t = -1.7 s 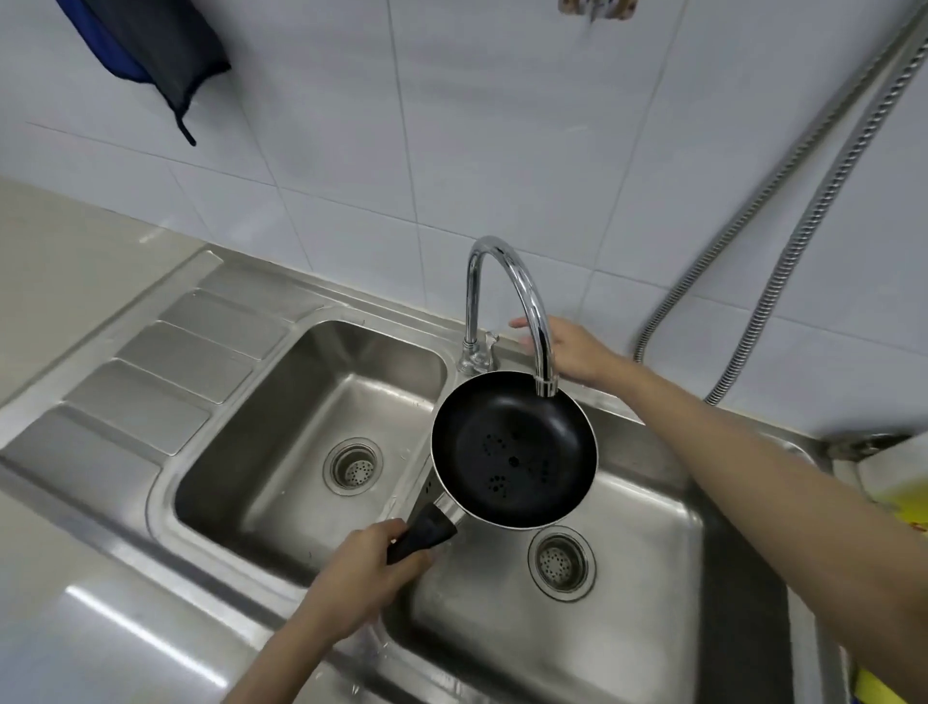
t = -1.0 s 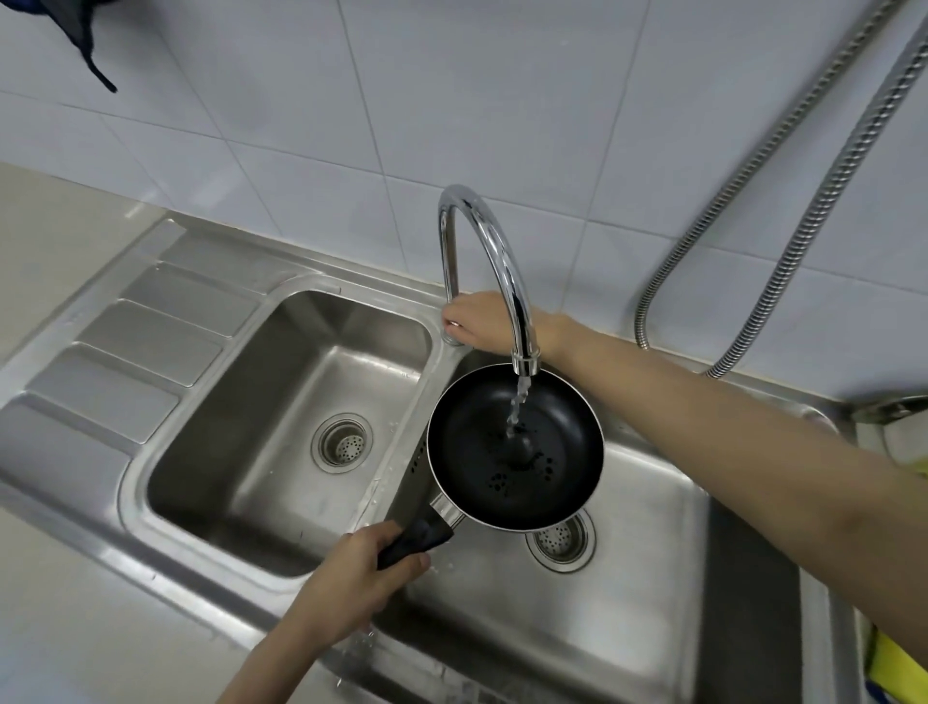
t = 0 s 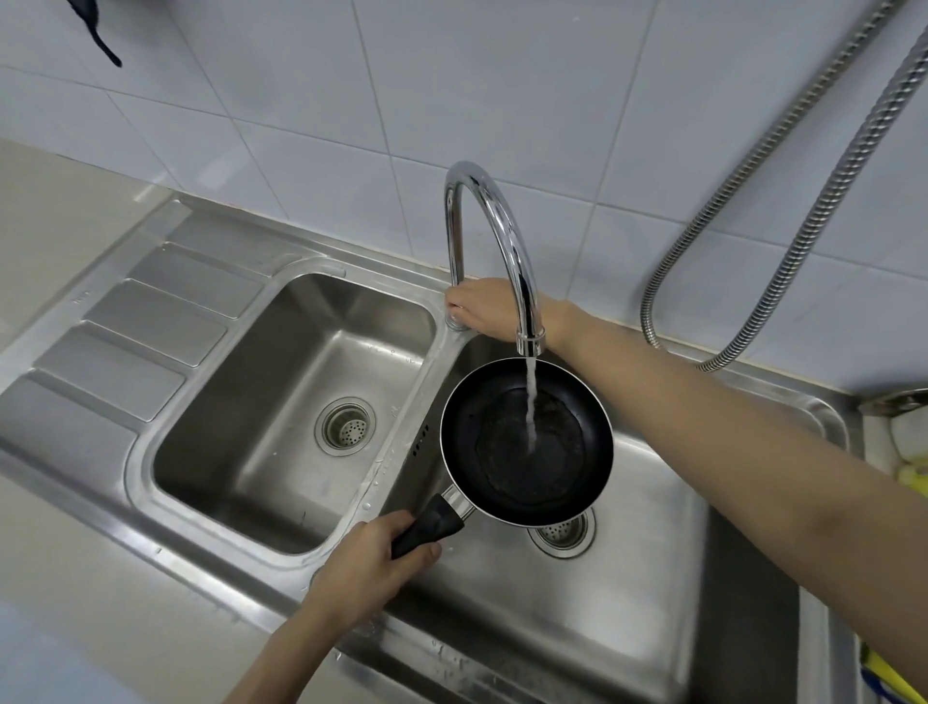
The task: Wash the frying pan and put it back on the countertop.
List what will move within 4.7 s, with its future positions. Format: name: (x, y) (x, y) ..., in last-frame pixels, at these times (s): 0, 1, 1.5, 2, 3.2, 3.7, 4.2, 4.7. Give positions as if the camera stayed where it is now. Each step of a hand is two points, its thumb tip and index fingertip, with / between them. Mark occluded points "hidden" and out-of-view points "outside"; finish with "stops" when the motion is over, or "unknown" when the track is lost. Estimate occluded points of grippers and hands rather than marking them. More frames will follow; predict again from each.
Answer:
small black frying pan: (526, 441) (580, 489) (550, 497) (536, 500) (527, 501) (514, 498) (535, 517) (542, 526)
yellow sponge: (890, 678) outside (731, 563) (488, 521) (510, 550) (540, 488) (519, 478) (480, 528)
chrome faucet handle: (457, 308) (476, 300) stops
left hand: (438, 548)/(417, 553) (477, 583)/(456, 588) (466, 601)/(446, 611) (456, 615)/(431, 627) (456, 610)/(430, 616) (449, 604)/(428, 620) (456, 615)/(431, 617) (455, 616)/(430, 613)
right hand: (473, 285)/(490, 316) (850, 635)/outside (709, 559)/(734, 512) (505, 543)/(477, 492) (524, 564)/(496, 526) (558, 504)/(540, 464) (539, 494)/(519, 459) (491, 543)/(476, 500)

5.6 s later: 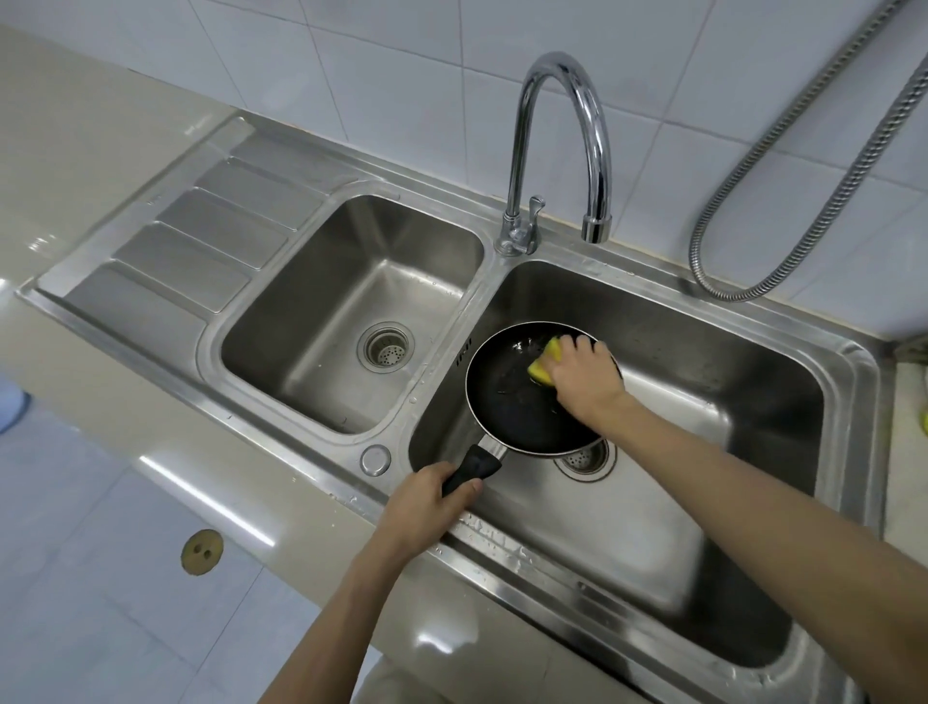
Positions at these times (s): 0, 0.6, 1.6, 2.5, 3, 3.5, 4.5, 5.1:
small black frying pan: (541, 389) (556, 401) (561, 407) (583, 445) (635, 435) (633, 416) (636, 412) (622, 397)
yellow sponge: (550, 363) (528, 368) (533, 443) (661, 375) (661, 406) (707, 350) (599, 420) (718, 417)
left hand: (479, 479)/(457, 501) (485, 485)/(463, 497) (482, 487)/(463, 502) (494, 487)/(483, 495) (559, 470)/(554, 487) (535, 468)/(525, 490) (558, 479)/(549, 489) (548, 473)/(544, 485)
right hand: (563, 381)/(546, 354) (548, 387)/(526, 357) (539, 458)/(509, 429) (645, 371)/(638, 342) (633, 429)/(622, 382) (679, 347)/(672, 330) (566, 426)/(556, 389) (698, 381)/(683, 378)

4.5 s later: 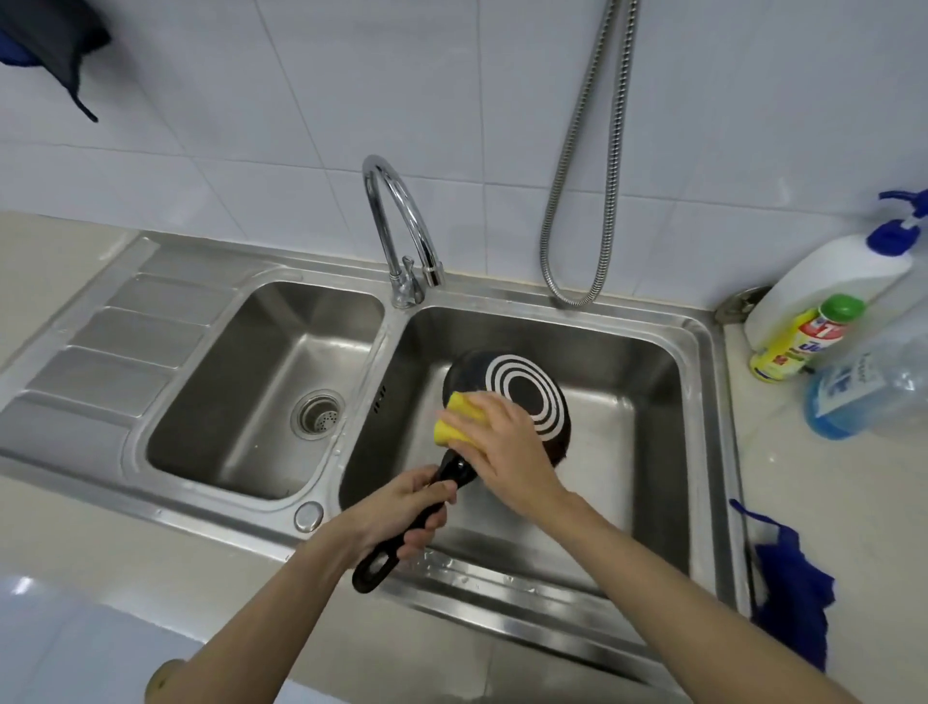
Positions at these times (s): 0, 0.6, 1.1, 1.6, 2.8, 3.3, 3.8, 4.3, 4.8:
small black frying pan: (508, 411) (489, 400) (493, 437) (502, 393) (563, 430) (609, 427) (598, 421) (490, 391) (438, 386)
yellow sponge: (461, 421) (572, 396) (502, 350) (538, 453) (512, 402) (556, 435) (778, 436) (796, 490) (796, 490)
left hand: (456, 483)/(452, 495) (443, 479)/(443, 491) (427, 514)/(411, 521) (432, 473)/(425, 503) (464, 486)/(434, 488) (507, 481)/(478, 487) (500, 480)/(474, 487) (412, 469)/(393, 476) (370, 467)/(343, 479)
right hand: (453, 436)/(442, 408) (564, 375)/(556, 376) (492, 350)/(496, 348) (547, 416)/(535, 418) (507, 420)/(501, 392) (550, 448)/(542, 420) (777, 446)/(786, 427) (584, 357)/(578, 344) (397, 272)/(412, 289)

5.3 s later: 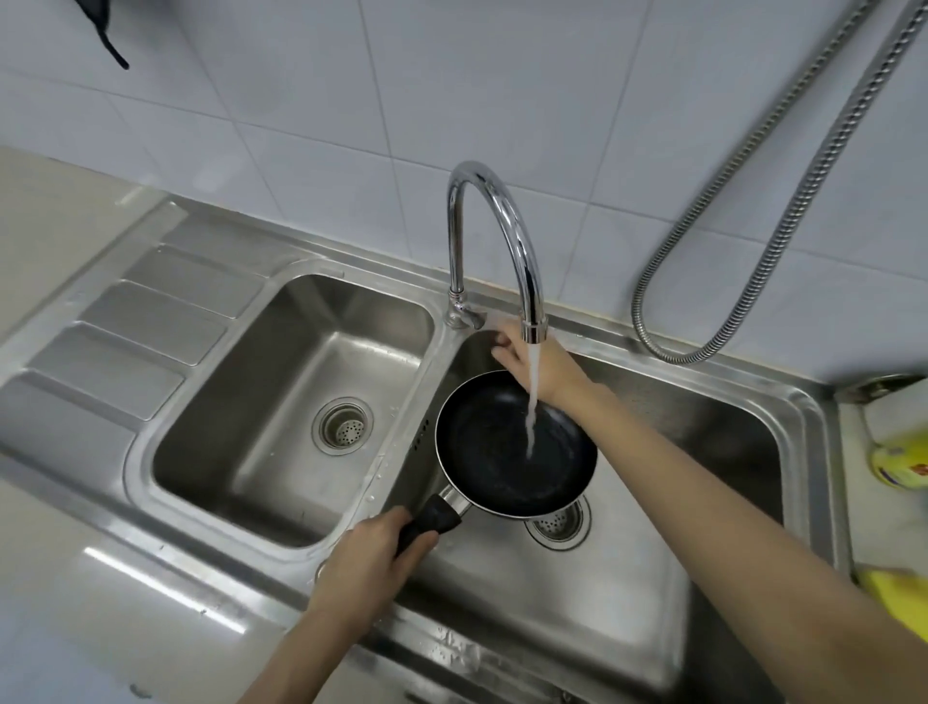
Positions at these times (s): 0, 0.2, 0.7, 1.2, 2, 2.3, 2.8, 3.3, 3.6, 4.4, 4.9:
small black frying pan: (516, 444) (522, 443) (554, 433) (552, 436) (533, 470) (537, 462) (556, 454) (544, 474) (516, 475) (514, 462) (629, 524)
chrome faucet handle: (471, 316) (471, 316) (471, 316) (471, 316) (471, 316) (471, 316) (471, 316) (471, 316) (471, 316) (481, 293) (479, 300)
left hand: (436, 532)/(405, 546) (448, 531)/(424, 544) (481, 525)/(456, 545) (480, 535)/(457, 557) (435, 544)/(416, 526) (431, 541)/(423, 529) (445, 508)/(453, 495) (441, 520)/(432, 516) (427, 544)/(414, 559) (420, 543)/(411, 528) (502, 535)/(498, 511)
right hand: (495, 355)/(492, 331) (528, 465)/(534, 432) (591, 454)/(635, 420) (636, 448)/(575, 429) (604, 442)/(577, 452) (598, 425)/(576, 432) (620, 455)/(622, 439) (589, 429)/(577, 406) (520, 326)/(511, 319) (496, 314)/(486, 285) (716, 530)/(707, 505)

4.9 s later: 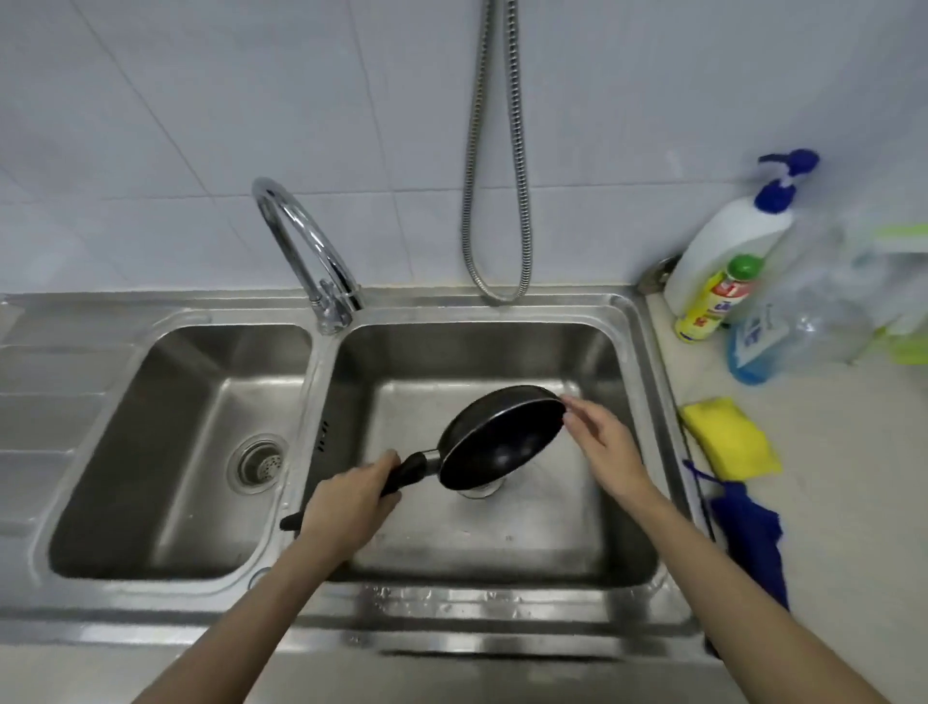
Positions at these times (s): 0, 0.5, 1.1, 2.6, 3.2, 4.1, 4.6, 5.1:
small black frying pan: (502, 437) (547, 440) (562, 490) (501, 460) (466, 440) (484, 452) (465, 406) (491, 442)
dark blue cloth: (751, 544) (743, 582) (525, 518) (438, 479) (475, 482) (479, 515) (510, 434) (524, 425)
left hand: (401, 486)/(394, 467) (462, 496)/(439, 495) (445, 531)/(429, 523) (394, 543)/(372, 548) (375, 516)/(343, 519) (390, 527)/(358, 531) (391, 482)/(359, 495) (423, 504)/(425, 547)
right hand: (568, 417)/(559, 402) (732, 559)/(762, 519) (498, 496)/(507, 461) (453, 524)/(431, 468) (489, 499)/(457, 457) (460, 508)/(431, 482) (520, 437)/(496, 414) (521, 442)/(525, 391)

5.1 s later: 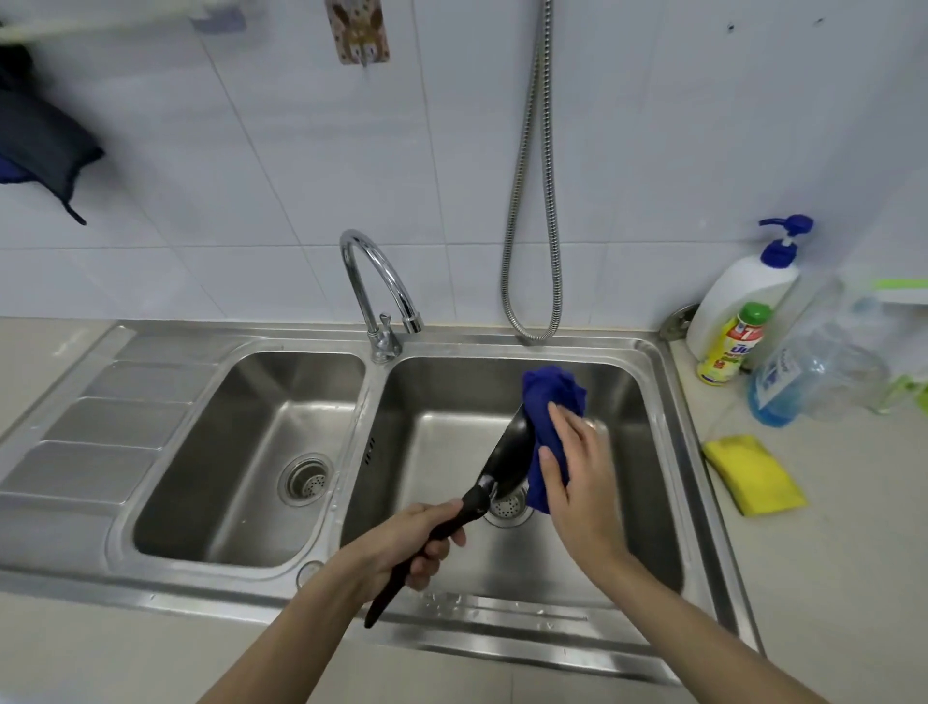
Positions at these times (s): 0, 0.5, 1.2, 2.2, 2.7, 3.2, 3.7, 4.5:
small black frying pan: (522, 450) (534, 417) (552, 401) (528, 406) (531, 408) (538, 377) (522, 419) (533, 448)
dark blue cloth: (551, 421) (592, 386) (505, 369) (524, 337) (509, 384) (550, 470) (600, 402) (548, 509)
left hand: (460, 500)/(460, 539) (461, 490)/(461, 536) (511, 463)/(509, 503) (490, 473)/(489, 516) (488, 471)/(485, 514) (492, 454)/(487, 496) (475, 495)/(448, 512) (460, 513)/(433, 515)
right hand: (548, 447)/(553, 405) (595, 369)/(595, 356) (527, 399)/(517, 369) (543, 342)/(531, 316) (543, 397)/(530, 371) (559, 462)/(559, 445) (608, 398)/(614, 370) (541, 490)/(512, 481)

